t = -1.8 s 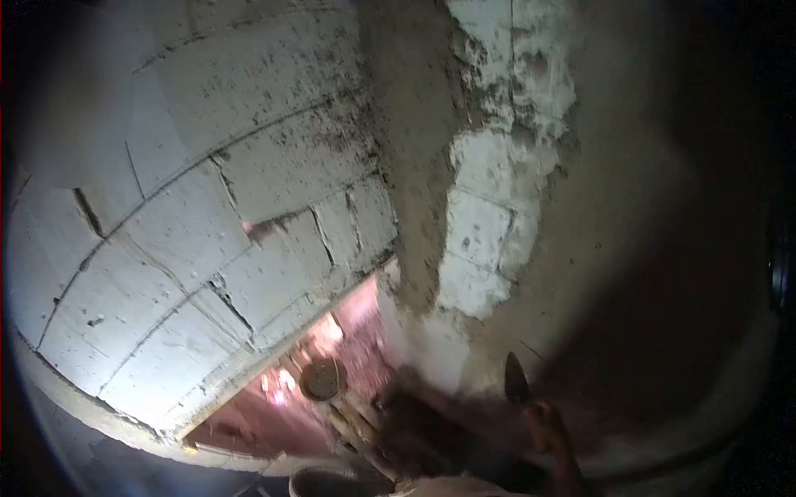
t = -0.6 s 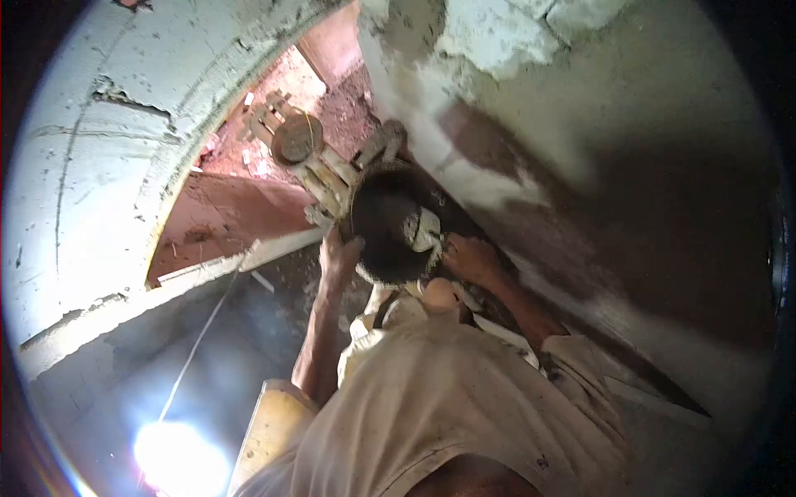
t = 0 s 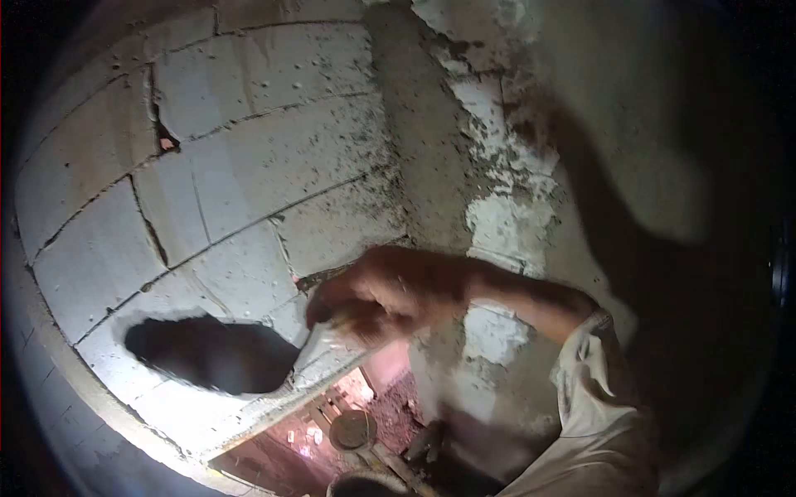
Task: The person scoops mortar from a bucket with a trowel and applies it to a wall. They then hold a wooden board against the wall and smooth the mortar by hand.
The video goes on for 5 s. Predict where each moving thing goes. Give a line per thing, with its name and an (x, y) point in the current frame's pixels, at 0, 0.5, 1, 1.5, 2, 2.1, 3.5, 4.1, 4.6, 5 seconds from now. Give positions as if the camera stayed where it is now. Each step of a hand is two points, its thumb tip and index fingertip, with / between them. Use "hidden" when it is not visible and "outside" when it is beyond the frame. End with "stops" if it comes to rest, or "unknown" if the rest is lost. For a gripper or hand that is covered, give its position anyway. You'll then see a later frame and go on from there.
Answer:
wooden-handled trowel: (255, 357) (419, 43) (512, 452) hidden hidden hidden (526, 403) (454, 480) (444, 487) (389, 451)
mortar bucket: (367, 487) (384, 475) (401, 462) (419, 447) (434, 462) (421, 467) outside (423, 459) (419, 477) outside
left hand: outside/(360, 496) (374, 490)/(365, 481) (380, 485)/(371, 478) (399, 463)/(392, 455) (419, 470)/(413, 464) (403, 478)/(397, 474) outside (402, 467)/(392, 455) (390, 487)/(386, 477) outside
right hand: (381, 357)/(357, 343) (416, 35)/(410, 30) (510, 464)/(511, 459) (461, 460)/(461, 454) (461, 473)/(462, 468) (460, 478)/(461, 473) (535, 415)/(536, 401) (458, 481)/(459, 473) (467, 492)/(467, 483) (437, 452)/(427, 439)

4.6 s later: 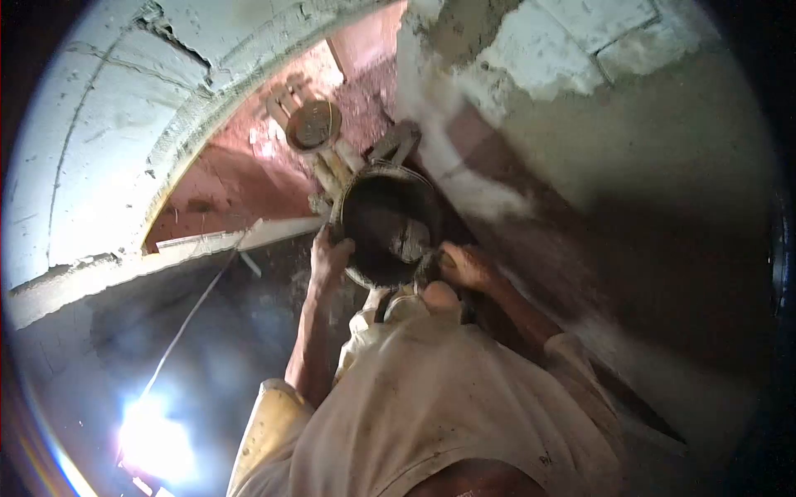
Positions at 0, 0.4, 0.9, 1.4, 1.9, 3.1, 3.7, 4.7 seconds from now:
wooden-handled trowel: (417, 245) (355, 233) hidden (438, 184) (359, 176) stops
mortar bucket: (388, 226) (328, 254) (293, 306) (320, 260) (357, 229) (344, 179) stops
long wooden board: hidden hidden hidden hidden hidden (554, 386) (554, 386) (584, 404)
left hand: (349, 239)/(345, 219) (306, 269)/(295, 252) (285, 333)/(273, 322) (302, 284)/(292, 272) (337, 255)/(331, 243) (338, 211)/(322, 210) (393, 148)/(377, 123) (501, 274)/(497, 235)
right hand: (444, 264)/(446, 247) (444, 251)/(433, 219) unknown

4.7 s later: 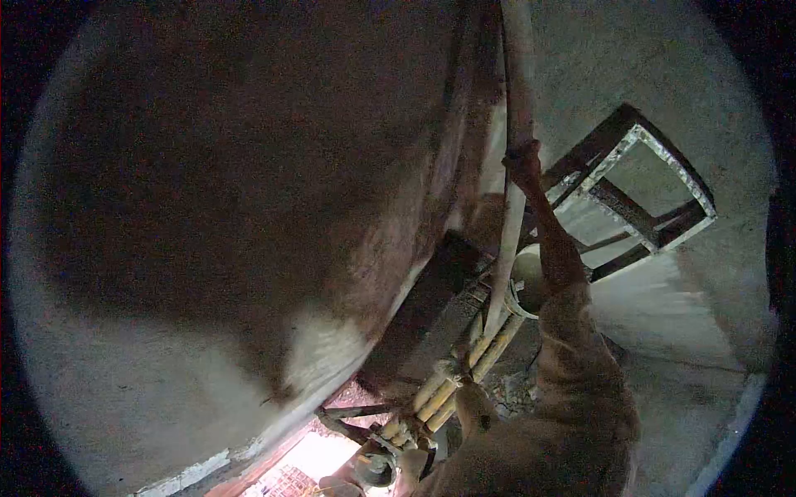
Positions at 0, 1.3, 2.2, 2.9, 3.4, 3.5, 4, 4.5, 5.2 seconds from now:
long wooden board: (520, 155) (215, 352) outside outside outside outside (213, 486) (207, 496) (198, 493)
left hand: (347, 480)/(325, 473) outside outside outside outside outside (217, 496)/outside outside (225, 496)/outside
right hand: (502, 158)/(516, 145) (379, 454)/(361, 420) (129, 493)/(110, 493) (125, 455)/(104, 451) (138, 478)/(112, 467) (152, 475)/(128, 465) (221, 432)/(207, 428) (223, 433)/(216, 442) (226, 435)/(220, 445)

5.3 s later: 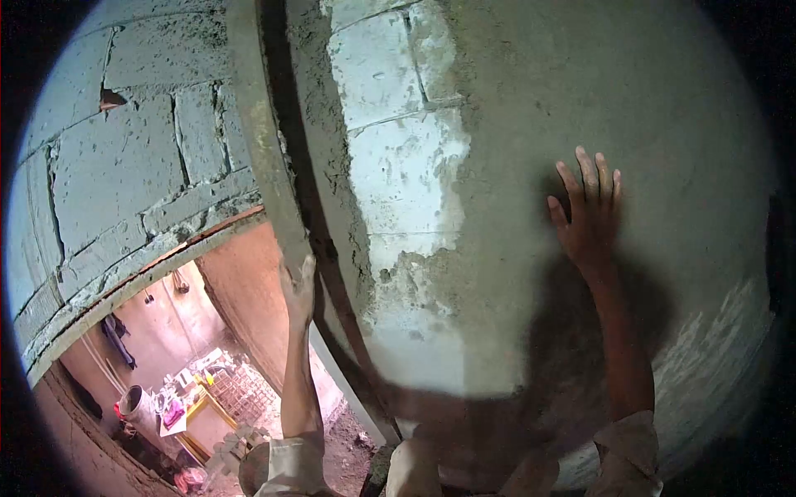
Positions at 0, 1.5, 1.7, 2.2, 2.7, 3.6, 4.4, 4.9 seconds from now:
long wooden board: (286, 217) (340, 242) (334, 227) (342, 210) (342, 217) (343, 213) (355, 275) (355, 274)
left hand: (306, 253)/(296, 245) (369, 264)/(340, 269) (362, 247)/(333, 249) (366, 213)/(328, 217) (378, 247)/(338, 248) (366, 231)/(327, 216) (371, 280)/(337, 271) unknown
right hand: (553, 193)/(562, 161) (550, 194)/(558, 164) (551, 194)/(559, 163) (555, 201)/(566, 166) (552, 201)/(563, 166) (554, 201)/(564, 166) (567, 184)/(569, 158) unknown

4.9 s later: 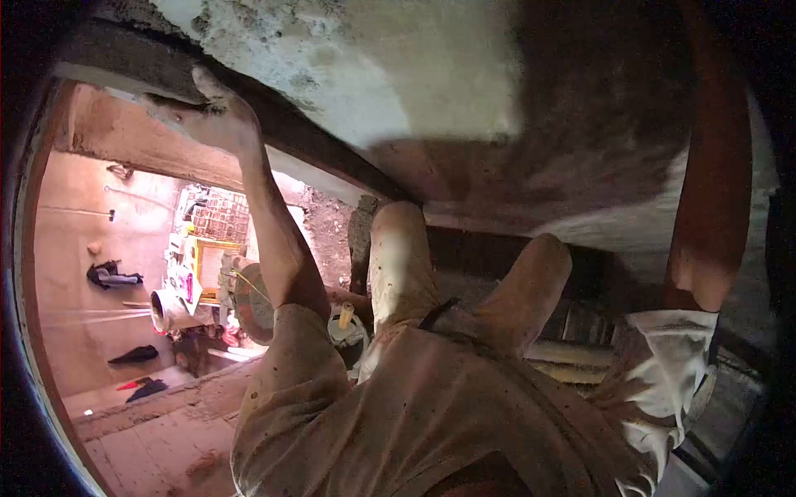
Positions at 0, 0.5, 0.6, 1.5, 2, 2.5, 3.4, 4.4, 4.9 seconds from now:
long wooden board: (151, 70) (149, 70) (149, 70) (89, 52) hidden hidden hidden hidden hidden

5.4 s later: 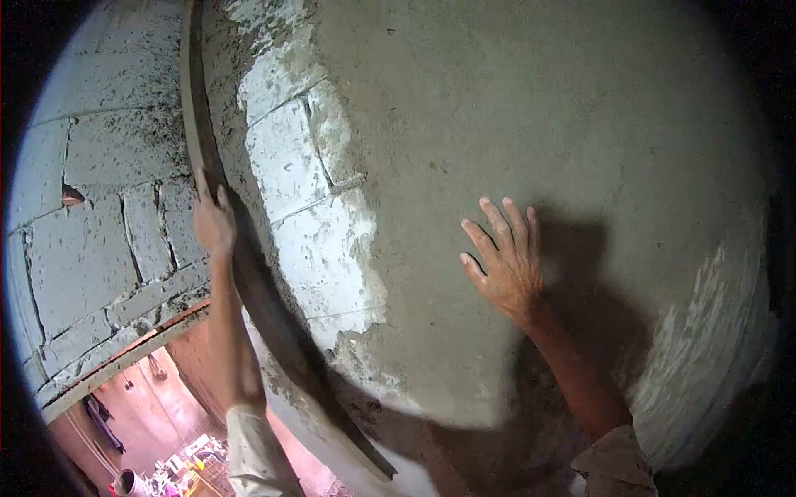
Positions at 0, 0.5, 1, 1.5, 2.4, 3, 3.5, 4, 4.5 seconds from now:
long wooden board: (241, 255) (255, 275) (239, 257) (258, 306) (263, 299) (264, 307) (238, 252) (241, 264) (238, 244)
left hand: (221, 186)/(199, 168) (254, 263)/(228, 243) (217, 171)/(196, 154) (272, 318)/(246, 303) (270, 297)/(243, 281) (295, 346)/(267, 334) (222, 182)/(199, 162) (229, 209)/(205, 191) (215, 153)/(197, 136)

